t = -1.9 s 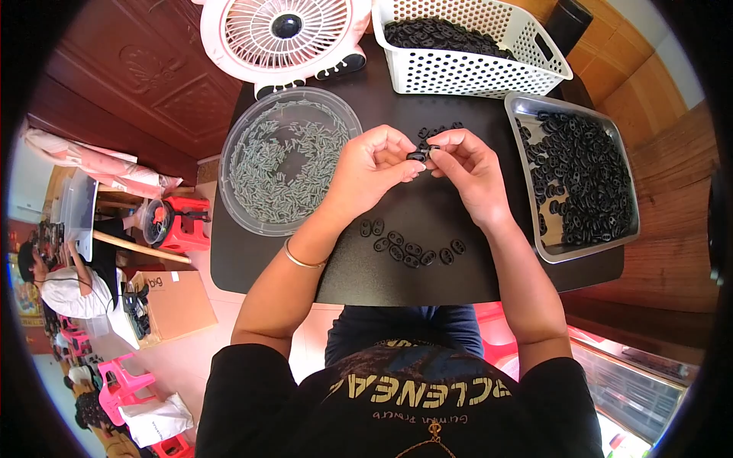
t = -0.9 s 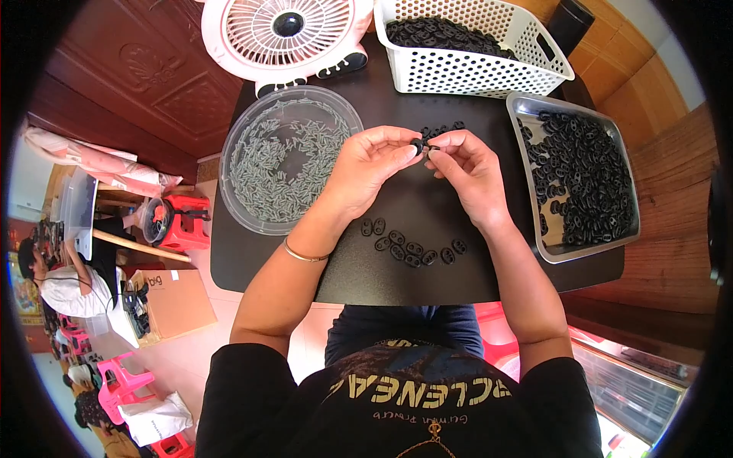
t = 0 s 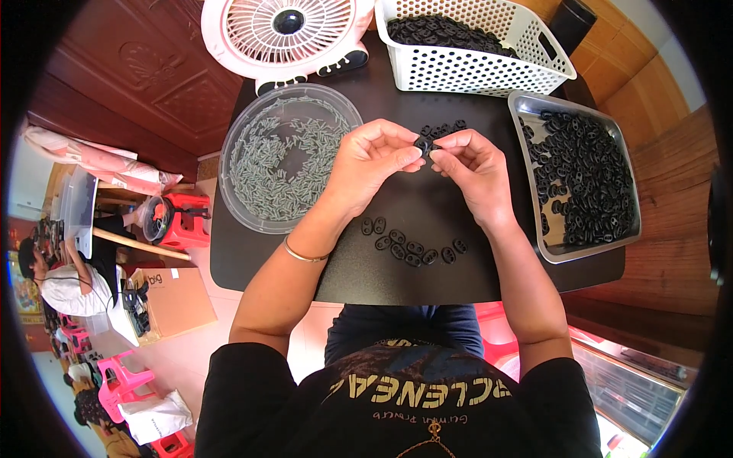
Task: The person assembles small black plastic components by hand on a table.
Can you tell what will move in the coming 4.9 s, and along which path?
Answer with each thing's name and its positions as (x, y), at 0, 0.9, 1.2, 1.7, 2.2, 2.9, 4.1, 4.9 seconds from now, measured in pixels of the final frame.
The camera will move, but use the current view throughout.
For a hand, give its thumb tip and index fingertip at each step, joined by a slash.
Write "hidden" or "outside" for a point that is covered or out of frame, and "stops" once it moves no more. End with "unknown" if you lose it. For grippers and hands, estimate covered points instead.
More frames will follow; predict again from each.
black plastic cord lock: (425, 145) (427, 146) (426, 147) (427, 148) (426, 162) (423, 166) hidden hidden
left hand: (418, 148)/(416, 136) (419, 149)/(420, 137) (421, 151)/(420, 141) (421, 151)/(422, 144) (416, 151)/(413, 146) (414, 159)/(406, 158) (289, 173)/(291, 168) (296, 166)/(298, 158)
right hand: (440, 153)/(441, 144) (440, 152)/(444, 148) (438, 155)/(443, 148) (437, 156)/(442, 148) (425, 174)/(424, 144) (424, 176)/(424, 154) (480, 185)/(471, 167) (482, 216)/(476, 202)

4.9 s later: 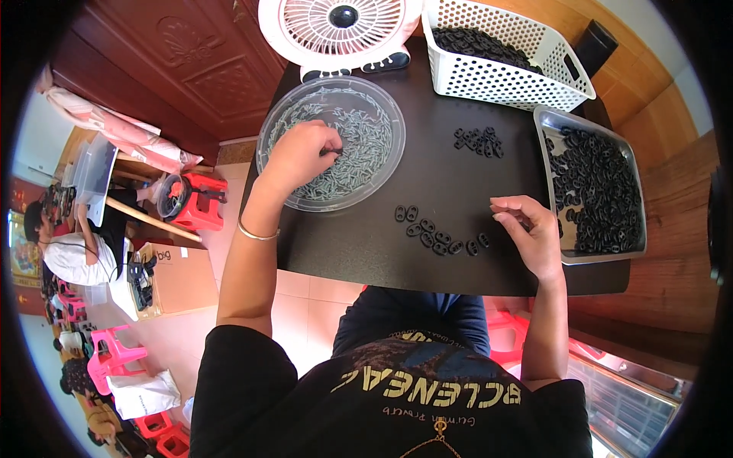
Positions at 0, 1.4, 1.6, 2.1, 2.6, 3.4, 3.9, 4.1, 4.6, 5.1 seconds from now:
small black plastic plunger: hidden (483, 144) (476, 149) (467, 144) stops
left hand: (334, 150)/(337, 143) (455, 138)/(460, 129) (456, 145)/(459, 139) (451, 148)/(453, 141) (454, 151)/(453, 130) (456, 143)/(454, 130) (455, 144)/(451, 151) (455, 148)/(452, 149) (458, 152)/(457, 144) (452, 149)/(447, 142)
right hand: (505, 213)/(501, 199) (492, 149)/(491, 135) (487, 154)/(485, 140) (473, 150)/(468, 138) (469, 150)/(466, 139) (469, 147)/(468, 140) (466, 151)/(465, 143) (468, 150)/(466, 144) (470, 148)/(467, 143) (475, 146)/(468, 139)

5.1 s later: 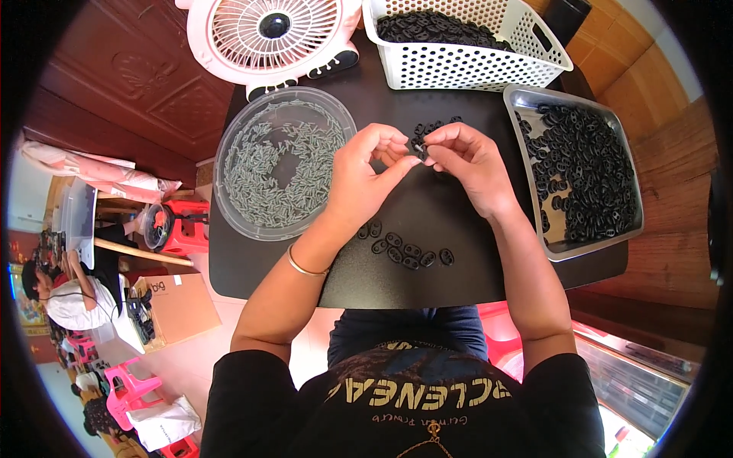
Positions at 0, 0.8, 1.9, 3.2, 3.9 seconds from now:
small black plastic plunger: (423, 148) (446, 128) (425, 140) (424, 148) (424, 147)
left hand: (412, 153)/(405, 147) (436, 174)/(450, 154) (396, 138)/(404, 126) (401, 142)/(408, 131) (408, 155)/(400, 146)
right hand: (437, 146)/(429, 140) (460, 131)/(458, 122) (437, 140)/(432, 136) (436, 146)/(431, 134) (434, 149)/(432, 138)

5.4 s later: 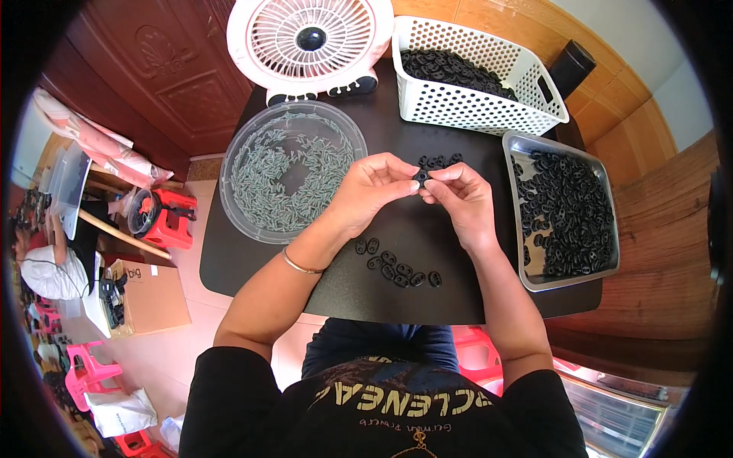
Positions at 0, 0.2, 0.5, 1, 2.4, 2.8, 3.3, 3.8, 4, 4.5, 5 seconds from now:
black oval plastic shell: (420, 177) (421, 176) (422, 174) (420, 177) (425, 195) (464, 60) hidden hidden hidden hidden hidden
small grey spring: hidden hidden hidden hidden hidden hidden hidden hidden hidden (300, 154) (406, 170)
left hand: (417, 183)/(416, 171) (417, 182)/(416, 171) (418, 181)/(418, 170) (417, 181)/(417, 172) (416, 187)/(408, 175) (358, 142)/(355, 138) (294, 164)/(294, 161) (296, 165)/(296, 164) (294, 163)/(296, 162) (296, 152)/(297, 148) (406, 167)/(407, 165)
right hand: (433, 179)/(434, 175) (434, 179)/(434, 174) (435, 177)/(436, 174) (432, 179)/(433, 175) (423, 202)/(422, 183) (454, 78)/(467, 53) (454, 152)/(453, 131) (457, 166)/(457, 152) (456, 165)/(454, 153) (456, 166)/(454, 155) (475, 167)/(473, 155)

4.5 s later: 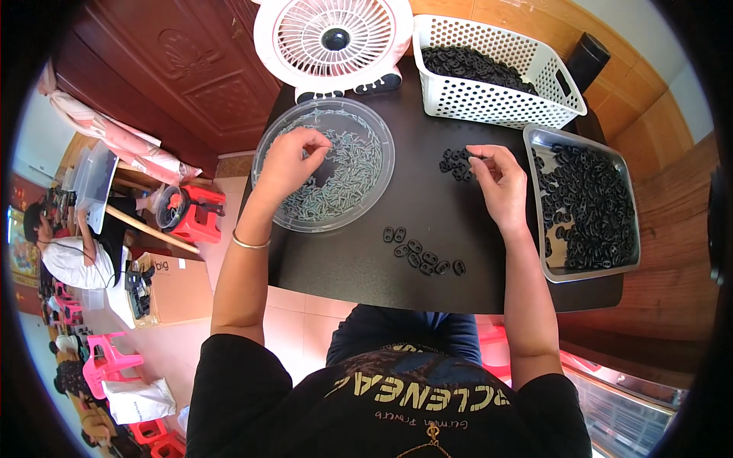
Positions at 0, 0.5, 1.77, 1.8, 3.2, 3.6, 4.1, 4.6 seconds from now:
small black plastic plunger: hidden (489, 159) (464, 160) (464, 161) (470, 154) (467, 155) (462, 159) (447, 169)
small grey spring: (329, 148) (430, 161) (431, 165) (432, 166) hidden hidden hidden (439, 170)
black oval plastic shell: (400, 235) (400, 235) (400, 235) (400, 235) (414, 242) (415, 236) stops
left hand: (325, 146)/(327, 142) (430, 159)/(431, 157) (431, 164)/(436, 156) (432, 166)/(437, 157) (412, 244)/(415, 231) (414, 208)/(417, 194) (415, 195)/(415, 191) (435, 172)/(438, 160)
right hand: (478, 158)/(476, 148) (497, 159)/(494, 147) (473, 163)/(472, 156) (475, 161)/(474, 155) (477, 158)/(476, 148) (476, 158)/(474, 150) (470, 162)/(468, 155) (455, 173)/(452, 164)

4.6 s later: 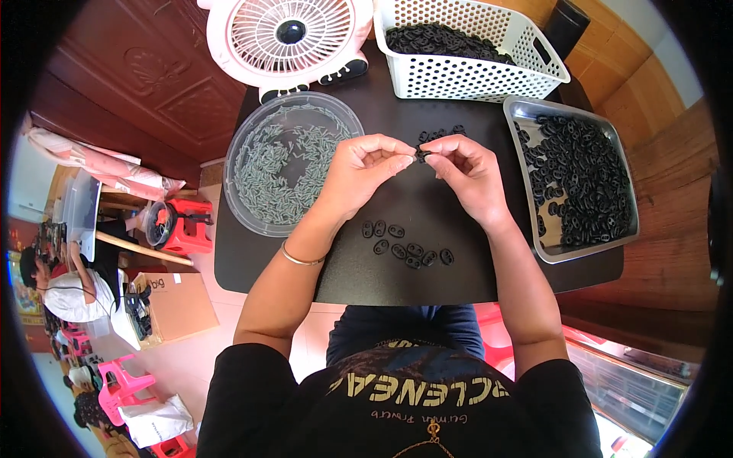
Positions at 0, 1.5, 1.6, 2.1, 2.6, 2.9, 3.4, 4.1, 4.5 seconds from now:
small black plastic plunger: (424, 155) (422, 154) (422, 155) (421, 154) (421, 157) (473, 120) (462, 123) (438, 141) (425, 154)
small grey spring: (415, 157) (414, 153) (415, 155) (412, 151) (416, 160) (467, 116) (455, 121) (432, 142) (417, 157)
black oval plastic shell: (396, 230) (396, 230) (396, 230) (396, 230) (396, 230) (396, 230) (396, 230) (413, 179) (403, 153)
left hand: (411, 159)/(413, 146) (413, 153)/(411, 158) (414, 155)/(412, 156) (412, 149)/(409, 153) (412, 156)/(411, 159) (432, 157)/(438, 131) (409, 179)/(420, 167) (415, 187)/(414, 181) (407, 160)/(404, 147)
right hand: (433, 158)/(428, 149) (431, 158)/(430, 151) (430, 158)/(429, 151) (429, 157)/(428, 151) (429, 159)/(427, 152) (480, 123)/(481, 116) (470, 127)/(470, 120) (448, 144)/(446, 138) (434, 156)/(433, 150)

